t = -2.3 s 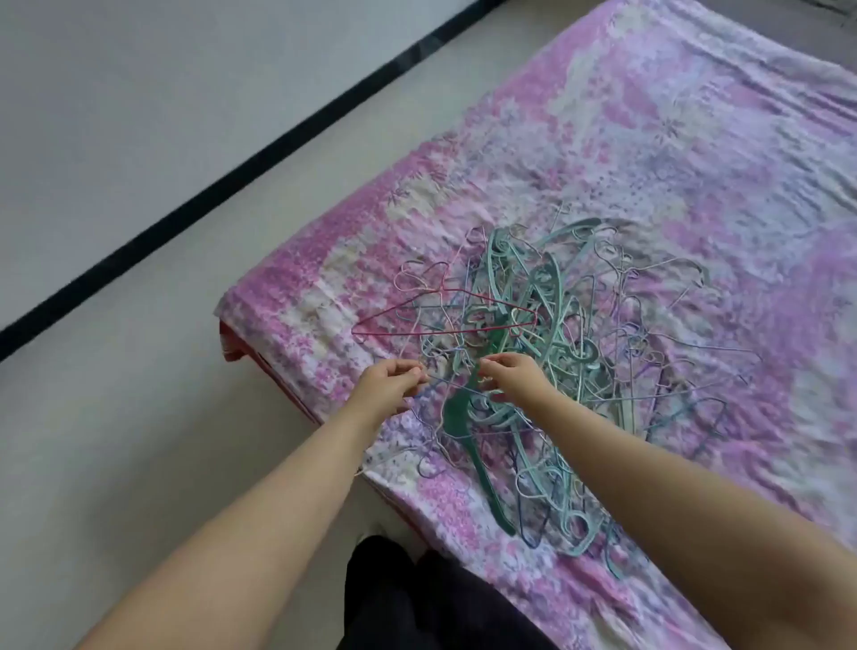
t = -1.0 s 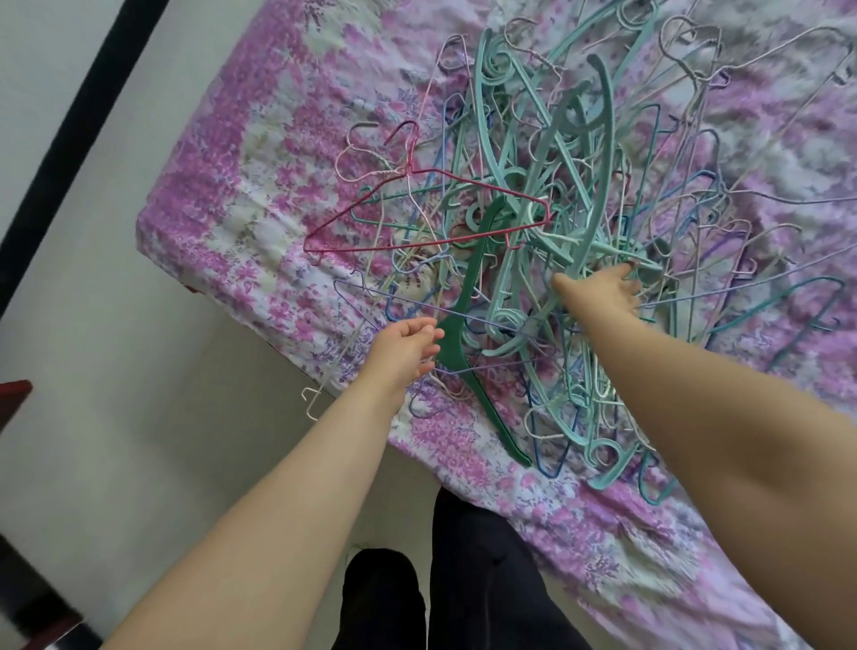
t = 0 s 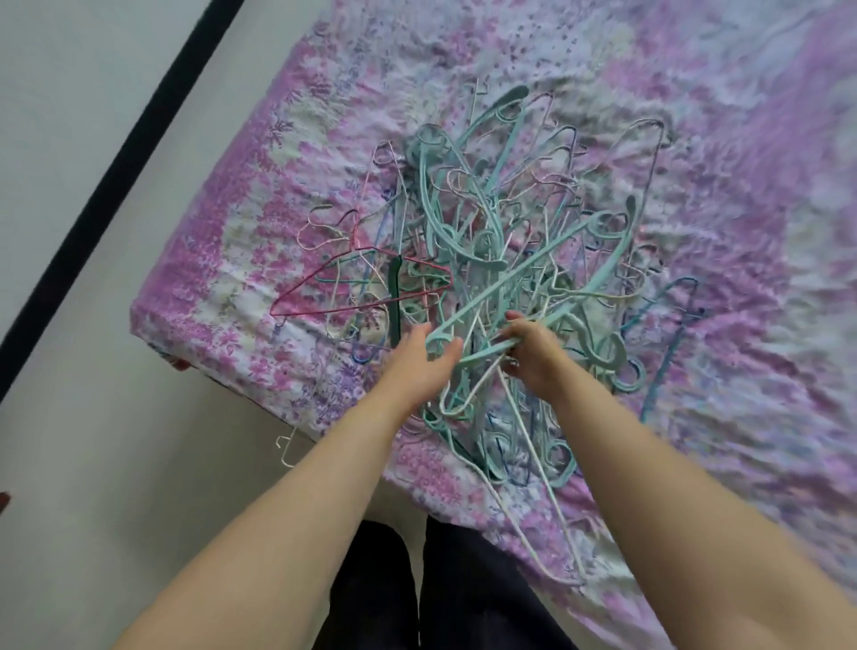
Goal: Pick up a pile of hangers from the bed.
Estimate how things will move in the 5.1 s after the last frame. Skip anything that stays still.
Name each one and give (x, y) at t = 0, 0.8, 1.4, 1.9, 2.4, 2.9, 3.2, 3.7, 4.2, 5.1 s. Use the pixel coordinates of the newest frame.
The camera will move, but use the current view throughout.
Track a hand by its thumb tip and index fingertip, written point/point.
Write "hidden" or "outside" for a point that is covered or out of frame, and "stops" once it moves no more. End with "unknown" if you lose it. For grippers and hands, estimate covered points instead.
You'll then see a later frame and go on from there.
bunch of tangled hangers: (502, 315) (473, 254) (313, 380) (279, 409) (262, 433) (247, 441) (153, 317) outside (108, 293) outside
pale blue wire hanger: hidden hidden hidden hidden hidden hidden hidden hidden (296, 371) (176, 367)
mint green plastic hanger: hidden hidden hidden hidden (303, 427) (305, 472) (199, 435) (181, 420) (168, 409) outside
left hand: (461, 336)/(432, 324) (556, 261)/(530, 256) (367, 362)/(366, 378) (314, 362)/(331, 388) (304, 382)/(320, 388) (273, 407)/(282, 425) (133, 333)/(152, 345) unknown
right hand: (502, 339)/(500, 318) (452, 324)/(418, 286) (330, 446)/(334, 386) (309, 430)/(312, 363) (271, 418)/(287, 365) (359, 386)/(352, 349) (406, 356)/(453, 301) (411, 272)/(512, 176) (368, 346)/(424, 299) (381, 307)/(423, 245)

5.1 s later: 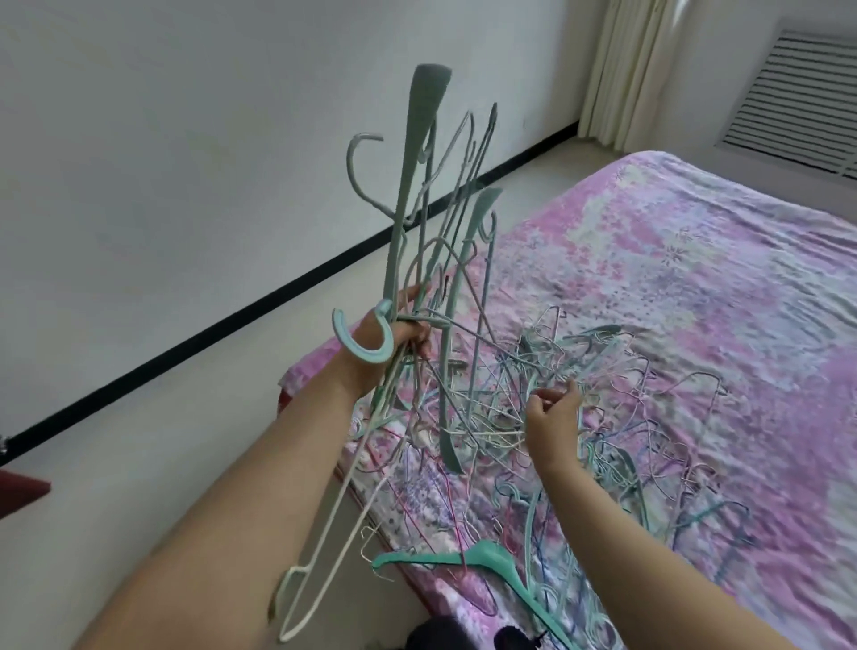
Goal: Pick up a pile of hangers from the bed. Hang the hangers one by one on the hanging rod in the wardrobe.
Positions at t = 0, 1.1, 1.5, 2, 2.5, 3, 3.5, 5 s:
bunch of tangled hangers: (415, 328) outside hidden hidden hidden hidden hidden hidden
pale blue wire hanger: (489, 375) outside outside hidden hidden hidden hidden hidden
mint green plastic hanger: (458, 315) outside hidden hidden hidden hidden hidden hidden
left hand: (425, 331)/(436, 299) outside unknown
right hand: (536, 403)/(566, 380) outside unknown

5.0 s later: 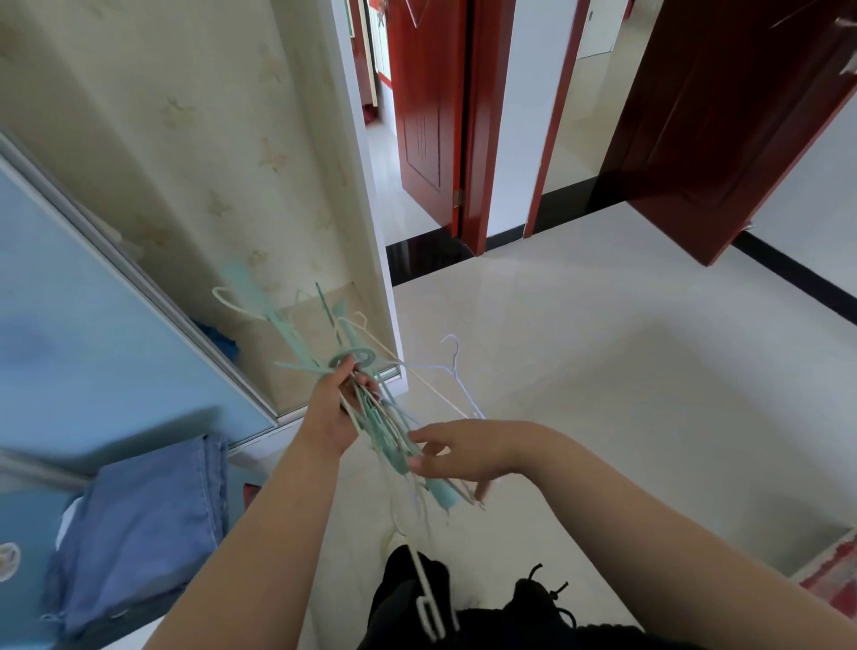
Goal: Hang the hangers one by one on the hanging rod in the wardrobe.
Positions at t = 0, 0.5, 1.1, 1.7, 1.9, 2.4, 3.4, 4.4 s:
bunch of tangled hangers: (364, 395) (309, 370) (235, 354) (220, 329) (230, 318) (263, 304) (295, 293) (283, 295)
pale blue wire hanger: (435, 395) (436, 398) (362, 329) (354, 291) (364, 275) (395, 216) (416, 221) (212, 151)
mint green plastic hanger: (399, 422) (352, 386) (263, 358) (239, 328) (253, 316) (292, 305) (324, 290) (319, 311)
left hand: (354, 357)/(361, 365) (307, 330)/(318, 334) (226, 315)/(260, 324) (227, 300)/(249, 306) (232, 286)/(257, 290) (275, 281)/(280, 283) (288, 272)/(286, 269) (298, 266)/(298, 272)
right hand: (410, 456)/(409, 431) (459, 367)/(475, 371) (369, 259)/(398, 291) (371, 221)/(383, 259) (376, 206)/(392, 245) (370, 187)/(403, 213) (403, 175)/(428, 215) (279, 135)/(282, 152)

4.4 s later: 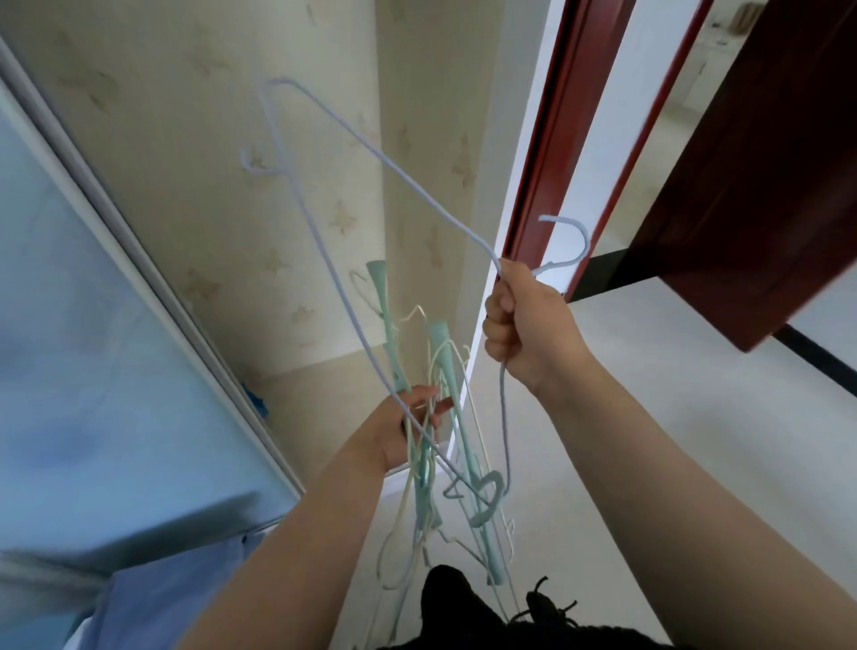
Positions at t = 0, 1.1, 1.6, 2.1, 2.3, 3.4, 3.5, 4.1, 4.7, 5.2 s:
bunch of tangled hangers: (422, 429) (363, 402) (352, 379) (345, 376) (342, 352) (324, 267) (320, 258) (279, 166) (264, 166) (272, 180)
pale blue wire hanger: (415, 288) (269, 307) (400, 400) (392, 400) (402, 366) (445, 232) (449, 214) outside (378, 26) (359, 19)
mint green plastic hanger: (469, 456) (414, 422) (408, 419) (396, 409) (393, 384) (361, 286) (357, 274) (323, 204) (314, 189) (324, 212)
left hand: (444, 396)/(439, 401) (379, 360)/(376, 369) (363, 354)/(359, 356) (357, 344)/(361, 341) (356, 324)/(359, 323) (320, 239)/(323, 242) (319, 229)/(319, 233) (289, 138)/(287, 144) (265, 128)/(264, 139) (280, 139)/(283, 148)
right hand: (497, 275)/(519, 307) (503, 275)/(504, 323) (420, 341)/(408, 335) (357, 356)/(365, 322) (387, 353)/(379, 327) (467, 290)/(468, 319) (461, 276)/(456, 298) (402, 36)/(397, 82) (448, 86)/(449, 123) (365, 281)/(399, 231)

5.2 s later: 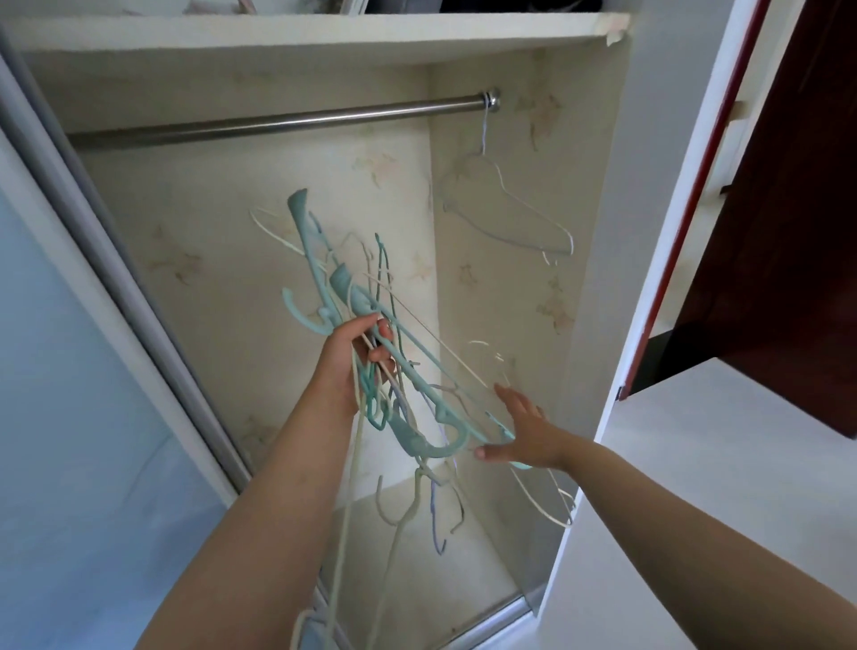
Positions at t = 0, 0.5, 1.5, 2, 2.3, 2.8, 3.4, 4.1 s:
bunch of tangled hangers: (375, 362) (373, 371) (350, 395) (378, 398) (388, 402) (385, 399) (376, 383) (361, 349)
mint green plastic hanger: (431, 389) (427, 393) (497, 382) (464, 398) (464, 407) (470, 397) (473, 383) (458, 221)
white wire hanger: hidden hidden hidden hidden hidden hidden (447, 504) (414, 520)
left hand: (382, 319)/(386, 327) (379, 324)/(383, 335) (342, 356)/(340, 373) (386, 358)/(384, 368) (389, 359)/(389, 369) (394, 369)/(388, 376) (385, 352)/(380, 360) (362, 311)/(353, 323)
right hand: (474, 455)/(495, 384) (483, 461)/(485, 438) (577, 400)/(598, 451) (506, 442)/(514, 444) (493, 457)/(497, 449) (515, 435)/(536, 423) (530, 391)/(556, 394) (511, 228)/(505, 217)

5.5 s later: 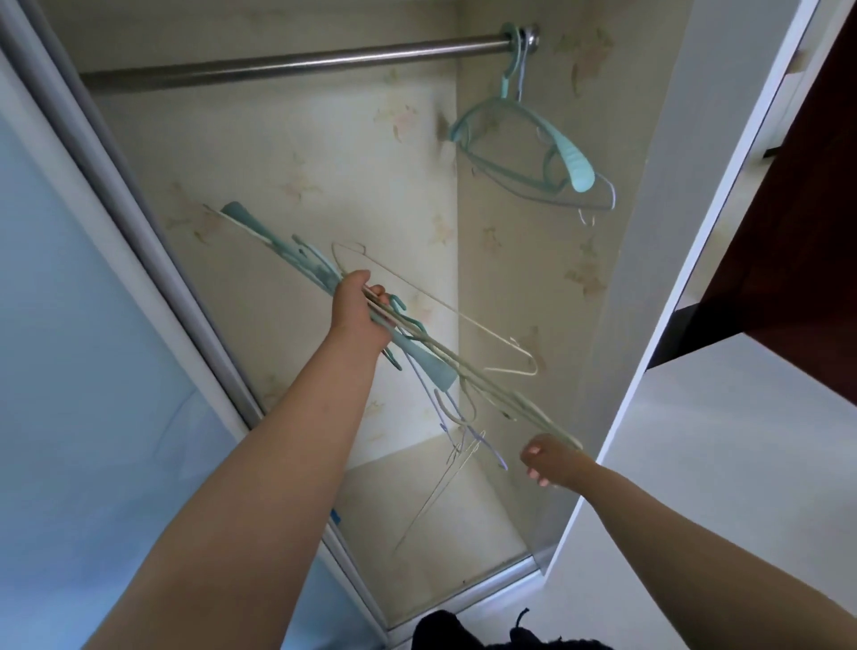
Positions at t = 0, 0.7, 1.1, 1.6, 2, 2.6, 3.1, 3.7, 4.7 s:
bunch of tangled hangers: (375, 308) (380, 322) (367, 324) (381, 347) (397, 357) (389, 346) (385, 330) (375, 334) (365, 346)
white wire hanger: (439, 489) (485, 537) (519, 539) (542, 518) (450, 360) (437, 341) (446, 337) (454, 307) (517, 314)
left hand: (374, 277)/(367, 287) (387, 274)/(406, 285) (384, 283)/(404, 294) (402, 326)/(397, 334) (413, 320)/(429, 331) (396, 307)/(392, 316) (393, 293)/(398, 297) (380, 304)/(384, 309) (367, 316)/(357, 327)
right hand: (531, 457)/(530, 463) (505, 509)/(500, 472) (507, 499)/(506, 499) (542, 418)/(539, 425) (415, 338)/(408, 329) (457, 414)/(496, 387) (467, 398)/(494, 386) (494, 353)/(512, 389) (548, 364)/(544, 377)

